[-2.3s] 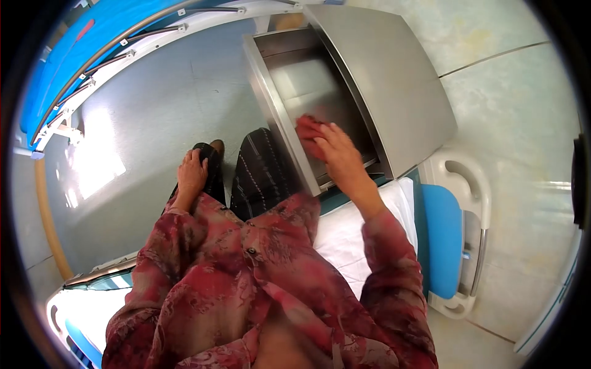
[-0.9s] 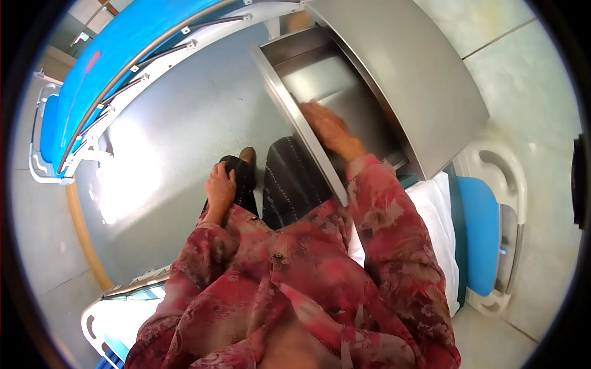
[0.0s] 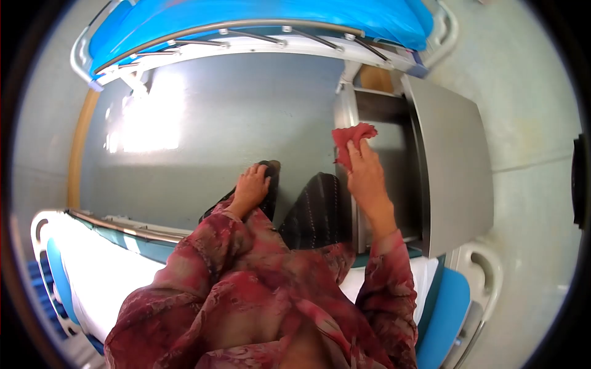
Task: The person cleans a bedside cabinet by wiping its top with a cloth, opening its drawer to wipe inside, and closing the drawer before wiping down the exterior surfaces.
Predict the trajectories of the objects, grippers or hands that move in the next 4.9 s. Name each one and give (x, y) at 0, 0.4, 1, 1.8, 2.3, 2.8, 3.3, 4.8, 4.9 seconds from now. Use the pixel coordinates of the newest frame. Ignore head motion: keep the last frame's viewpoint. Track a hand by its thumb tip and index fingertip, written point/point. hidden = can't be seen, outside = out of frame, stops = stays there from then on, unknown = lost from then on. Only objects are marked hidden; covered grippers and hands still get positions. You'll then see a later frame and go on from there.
red cleaning cloth: (352, 141) (340, 83) (341, 139) (349, 237) (349, 142) (384, 136) hidden (373, 103) (391, 109)
left hand: (269, 178)/(264, 167) (264, 178)/(259, 168) (262, 182)/(257, 174) (268, 183)/(264, 170) (269, 180)/(266, 167) (271, 173)/(267, 161) (275, 171)/(271, 160) (365, 95)/(354, 80) (362, 97)/(353, 81)
right hand: (351, 166)/(351, 143) (345, 98)/(341, 84) (350, 162)/(347, 142) (358, 258)/(358, 242) (358, 155)/(359, 143) (387, 153)/(390, 141) (360, 141)/(353, 132) (370, 102)/(376, 102) (396, 105)/(399, 111)

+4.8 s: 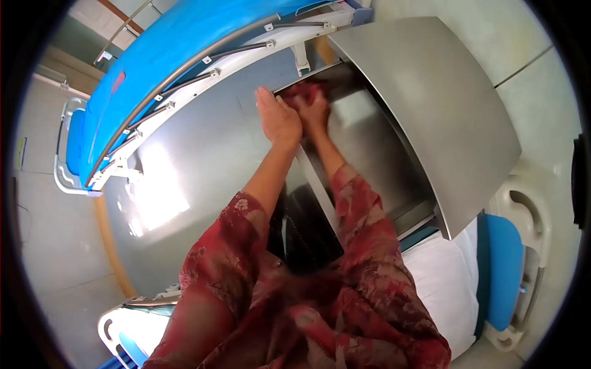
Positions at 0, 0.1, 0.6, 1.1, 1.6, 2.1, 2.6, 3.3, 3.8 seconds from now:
red cleaning cloth: (303, 93) (331, 85) (324, 90) (323, 86) (308, 91) (302, 100) (303, 97) (307, 94) (314, 99)
right hand: (297, 95)/(306, 90) (332, 78)/(342, 82) (323, 83)/(334, 87) (318, 85)/(327, 86) (296, 93)/(303, 87) (283, 110)/(290, 103) (293, 101)/(295, 92) (295, 112)/(296, 104) (296, 111)/(297, 101)

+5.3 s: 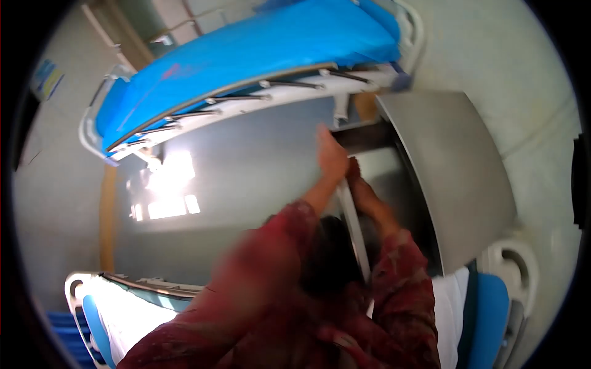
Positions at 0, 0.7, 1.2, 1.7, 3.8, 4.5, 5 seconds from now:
red cleaning cloth: hidden (391, 270) (372, 281) (334, 225) (437, 183) (434, 190) (426, 199)
stainless steel cabinet drawer: (383, 198) (399, 184) stops
left hand: (334, 144)/(322, 124) (296, 224)/(297, 221) (295, 266)/(295, 261) (295, 258)/(296, 256) (291, 230)/(291, 228) (297, 234)/(297, 229) (291, 238)/(291, 234)
right hand: (343, 179)/(346, 171) (398, 284)/(393, 268) (382, 291)/(377, 275) (338, 241)/(328, 226) (431, 188)/(438, 175) (442, 203)/(448, 190) (437, 213)/(440, 198)

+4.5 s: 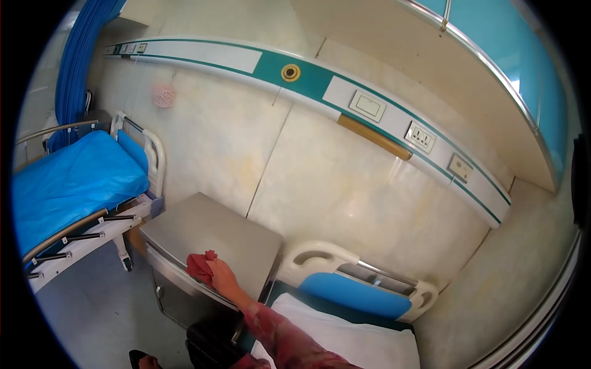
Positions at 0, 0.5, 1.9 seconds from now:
left hand: (155, 358)/(152, 355) (155, 362)/(152, 360) (106, 138)/(110, 138)

